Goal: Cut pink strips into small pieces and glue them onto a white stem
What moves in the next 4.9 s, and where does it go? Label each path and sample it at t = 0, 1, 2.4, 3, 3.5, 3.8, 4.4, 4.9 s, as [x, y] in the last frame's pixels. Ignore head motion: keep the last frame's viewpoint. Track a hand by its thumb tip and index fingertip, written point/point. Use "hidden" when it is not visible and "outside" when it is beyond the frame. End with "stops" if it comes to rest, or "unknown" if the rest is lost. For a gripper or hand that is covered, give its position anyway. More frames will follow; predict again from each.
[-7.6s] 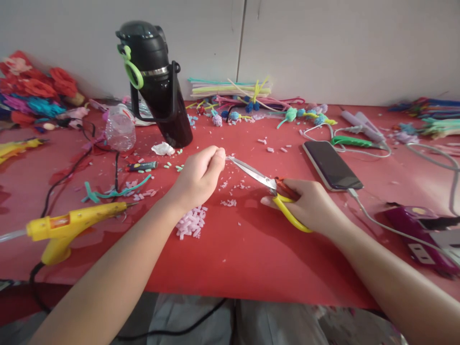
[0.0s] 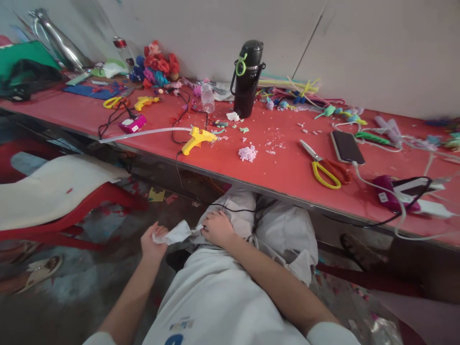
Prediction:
white tissue: [176, 233] hidden [241, 206] [257, 247] [217, 195] [236, 211] [259, 209] hidden
small torn tissue piece: hidden hidden hidden hidden [314, 229] [276, 222] [282, 203] [286, 209]
right hand: [222, 224]/[224, 223] [230, 224]/[228, 224] [274, 209]/[268, 214] [285, 249]/[285, 266] [352, 235]/[332, 233] [303, 225]/[295, 221] [310, 211]/[311, 203] [310, 207]/[304, 209]

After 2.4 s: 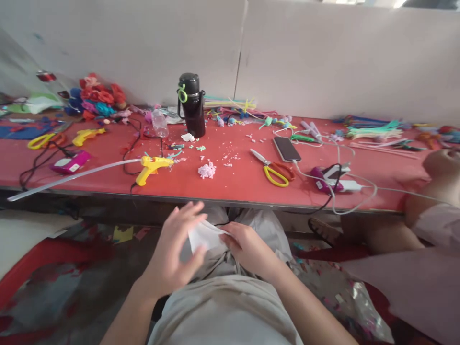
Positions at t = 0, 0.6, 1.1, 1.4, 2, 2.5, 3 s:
white tissue: [207, 237] [228, 279] [179, 232] [201, 245] [222, 237] hidden hidden
small torn tissue piece: hidden hidden [278, 240] [244, 244] [242, 224] [249, 228] [236, 246]
left hand: [219, 236]/[216, 213] [237, 279]/[239, 297] [202, 230]/[203, 245] [242, 240]/[242, 229] [256, 227]/[261, 226] [251, 233]/[260, 214] [242, 236]/[242, 245]
right hand: [243, 229]/[238, 235] [254, 272]/[259, 291] [306, 237]/[295, 238] [268, 239]/[262, 236] [268, 226]/[264, 219] [269, 220]/[266, 223] [253, 240]/[249, 244]

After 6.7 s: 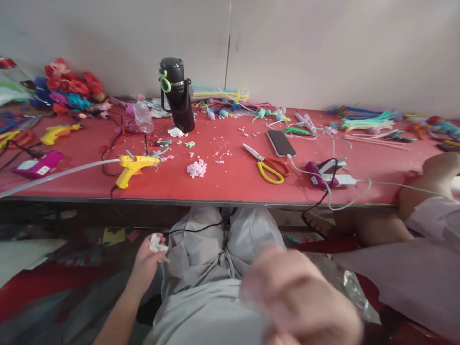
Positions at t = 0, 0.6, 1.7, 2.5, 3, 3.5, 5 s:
yellow and red scissors: [264, 162] [264, 162] [263, 154] [266, 123] [250, 120] hidden [243, 143]
short pink strip: hidden hidden [246, 129] [246, 129] [246, 129] hidden [217, 122]
left hand: [190, 242]/[183, 231] [188, 273]/[189, 270] unknown
right hand: [263, 302]/[261, 284] [288, 242]/[286, 245] [285, 167]/[289, 165] [274, 139]/[281, 137] [266, 133]/[268, 129] unknown

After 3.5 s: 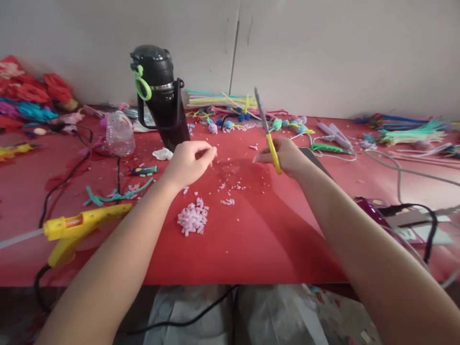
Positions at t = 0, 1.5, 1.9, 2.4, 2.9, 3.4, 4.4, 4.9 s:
left hand: [236, 147]/[231, 160] [235, 146]/[232, 152] [236, 147]/[233, 153] [234, 147]/[232, 153] [235, 147]/[233, 153] [234, 146]/[233, 151] [237, 154]/[235, 153] [237, 154]/[237, 154]

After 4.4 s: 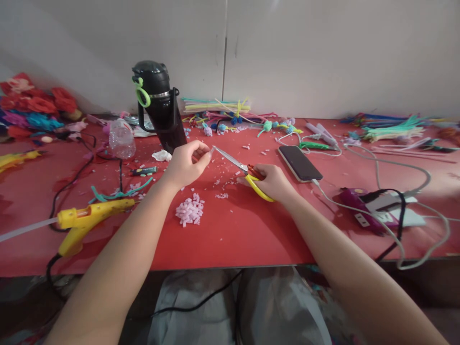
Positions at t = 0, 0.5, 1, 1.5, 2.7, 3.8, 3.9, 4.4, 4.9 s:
short pink strip: [211, 150] [212, 152] [208, 153] [212, 160] stops

